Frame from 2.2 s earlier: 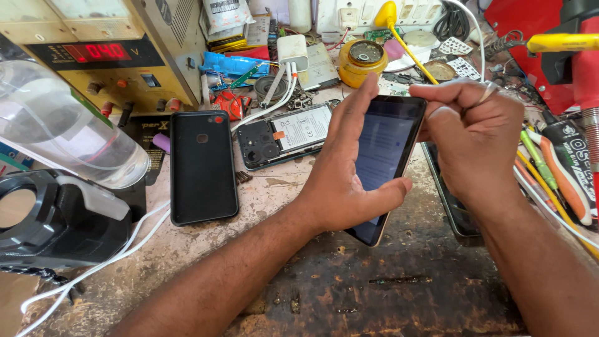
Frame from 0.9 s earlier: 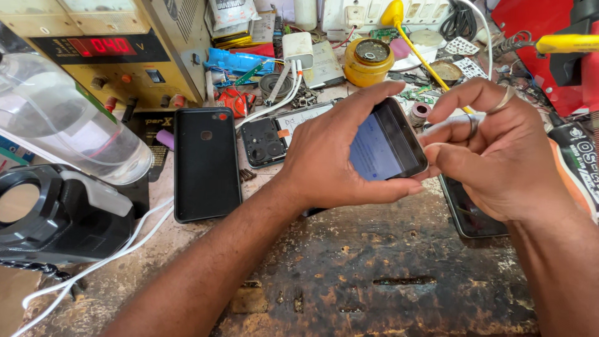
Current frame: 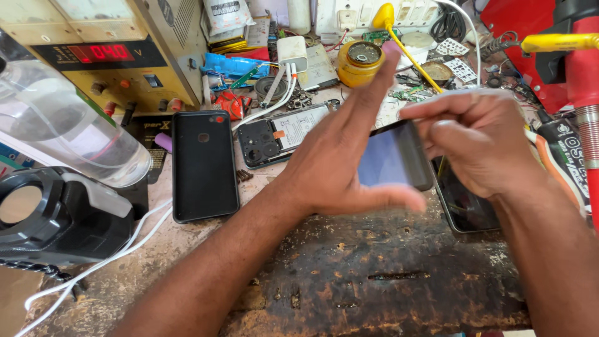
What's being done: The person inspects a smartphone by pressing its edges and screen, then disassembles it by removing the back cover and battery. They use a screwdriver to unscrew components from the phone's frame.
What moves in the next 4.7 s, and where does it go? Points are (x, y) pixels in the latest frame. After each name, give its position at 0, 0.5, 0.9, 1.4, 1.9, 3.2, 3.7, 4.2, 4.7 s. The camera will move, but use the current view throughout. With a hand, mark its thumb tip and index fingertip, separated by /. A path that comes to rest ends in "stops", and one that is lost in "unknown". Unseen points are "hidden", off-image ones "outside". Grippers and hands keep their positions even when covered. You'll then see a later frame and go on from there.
smartphone body with yellow-edged battery: (388, 161) (352, 129) (341, 134) (330, 109) (330, 100) (346, 116) (362, 133) (331, 111) (330, 103)
left hand: (414, 203)/(366, 61) (345, 91)/(323, 91) (364, 105)/(324, 92) (374, 100)/(282, 75) (379, 103)/(277, 53) (353, 104)/(315, 61) (388, 120)/(351, 92) (347, 96)/(297, 88) (382, 127)/(280, 87)
right hand: (432, 123)/(415, 109) (401, 143)/(408, 110) (381, 159)/(383, 134) (381, 156)/(381, 141) (387, 167)/(412, 130) (378, 149)/(402, 91) (396, 118)/(410, 73) (383, 153)/(400, 97) (383, 152)/(412, 111)

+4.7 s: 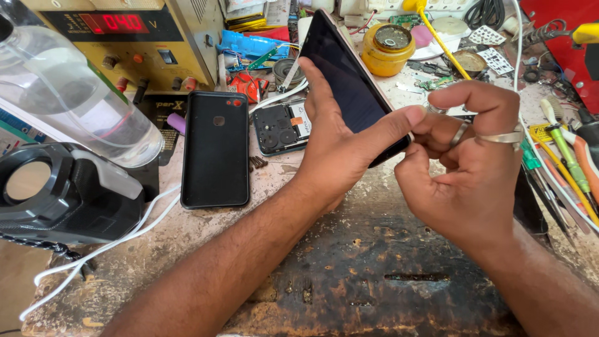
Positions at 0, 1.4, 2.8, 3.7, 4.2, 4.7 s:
smartphone body with yellow-edged battery: (354, 89) (348, 89) (376, 113) (365, 133) (363, 138) (358, 142)
rose-gold phone back cover: hidden (360, 87) (407, 107) (408, 129) (412, 139) (411, 154)
left hand: (409, 117)/(299, 70) (363, 104)/(320, 43) (408, 150)/(353, 22) (381, 139)/(374, 63) (362, 119)/(386, 98) (359, 112)/(381, 124)
right hand: (409, 145)/(446, 101) (373, 169)/(384, 116) (450, 117)/(431, 78) (444, 108)/(451, 49) (442, 109)/(452, 45) (445, 109)/(428, 66)

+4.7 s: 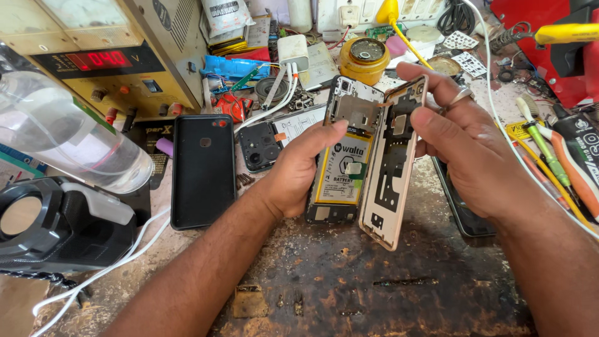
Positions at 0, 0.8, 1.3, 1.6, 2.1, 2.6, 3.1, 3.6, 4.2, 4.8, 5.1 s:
smartphone body with yellow-edged battery: (343, 153) (348, 150) (363, 134) (374, 131) (348, 141) (336, 152) (326, 139) (345, 174) (376, 199) (346, 205) (346, 205)
rose-gold phone back cover: (393, 161) (401, 167) (408, 167) (413, 164) (387, 153) (351, 149) (326, 134) (346, 171) (382, 195) (379, 183) (375, 171)
left hand: (341, 123)/(364, 133) (368, 152)/(371, 107) (428, 191)/(359, 77) (437, 210)/(365, 83) (404, 168)/(367, 81) (351, 138)/(360, 103) (312, 115)/(340, 85) (369, 155)/(343, 117) (405, 243)/(352, 119) (377, 228)/(357, 129) (373, 211)/(350, 118)
right hand: (419, 116)/(401, 76) (406, 125)/(415, 69) (422, 119)/(420, 87) (426, 117)/(438, 86) (419, 102)/(412, 73) (362, 148)/(357, 115) (361, 149)/(345, 139) (374, 188)/(362, 166) (418, 223)/(403, 185) (427, 211)/(419, 195) (422, 199)/(428, 188)

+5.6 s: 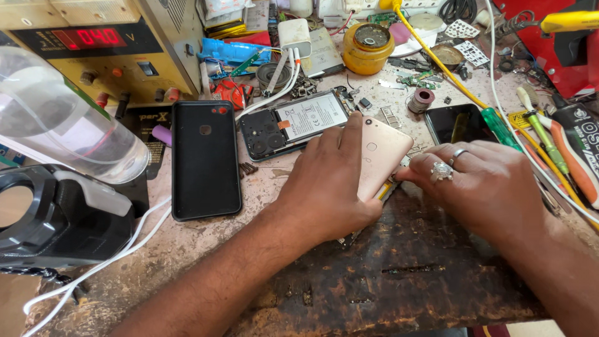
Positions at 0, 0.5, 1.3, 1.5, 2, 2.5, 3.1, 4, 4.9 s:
rose-gold phone back cover: (376, 164) (379, 163) (346, 132) (335, 96) (392, 64) (413, 117) (382, 136) (353, 108) (310, 110)
left hand: (371, 205)/(349, 112) (373, 206)/(352, 113) (356, 113)/(364, 105) (313, 92)/(333, 73) (321, 59)/(308, 45) (430, 307)/(432, 320) (339, 94)/(321, 87) (309, 93)/(307, 78) (266, 60)/(264, 59)
right hand: (407, 175)/(420, 168) (419, 174)/(408, 167) (428, 131)/(431, 121) (396, 133)/(380, 128) (430, 86)/(421, 85) (461, 114)/(459, 112) (436, 115)/(420, 112) (399, 82)/(396, 69) (325, 162)/(322, 126)

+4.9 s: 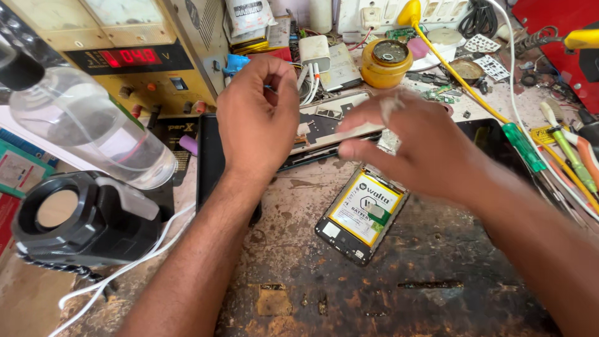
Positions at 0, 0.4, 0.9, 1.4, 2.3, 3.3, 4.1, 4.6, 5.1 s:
smartphone body with yellow-edged battery: (366, 206) (366, 206) (366, 206) (392, 193) (364, 193) stops
olive-green precision screwdriver: (576, 164) (576, 164) (576, 164) (520, 147) (454, 127) (431, 111) (416, 114) (397, 127) (396, 128)
left hand: (288, 76)/(287, 75) (323, 103)/(318, 100) (383, 184)/(348, 159) (393, 231)/(378, 147) (330, 253)/(323, 189) (334, 171)/(328, 171) (356, 238)/(355, 181) (388, 226)/(365, 172) (385, 228)/(359, 169)
right hand: (344, 174)/(341, 139) outside outside/(411, 309) (577, 146)/(561, 133) (443, 144)/(475, 99) (423, 122)/(454, 67) (420, 122)/(448, 78) (399, 136)/(420, 95) (393, 139)/(421, 98)

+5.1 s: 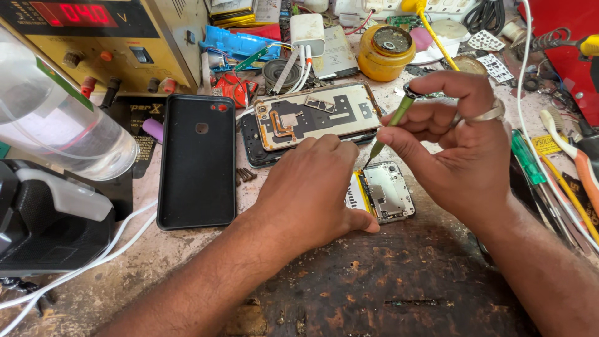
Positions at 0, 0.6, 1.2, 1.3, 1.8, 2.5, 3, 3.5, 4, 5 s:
olive-green precision screwdriver: (391, 124) (381, 128) (382, 127) (395, 127) (398, 123) (389, 124) (406, 106) (429, 95) (419, 118) (394, 149)
left hand: (371, 232)/(348, 166) (373, 232)/(347, 158) (366, 203)/(353, 172) (369, 201)/(358, 169) (342, 175)/(361, 165) (354, 169)/(359, 168) (370, 166)/(357, 160) (329, 111)/(330, 109) (343, 145)/(340, 145) (359, 203)/(351, 187)
right hand: (387, 136)/(422, 93) (370, 158)/(404, 102) (387, 140)/(409, 101) (382, 138)/(412, 103) (384, 139)/(421, 86) (389, 141)/(410, 86) (399, 124)/(444, 62) (421, 109)/(470, 53) (411, 135)/(448, 69) (377, 176)/(413, 117)

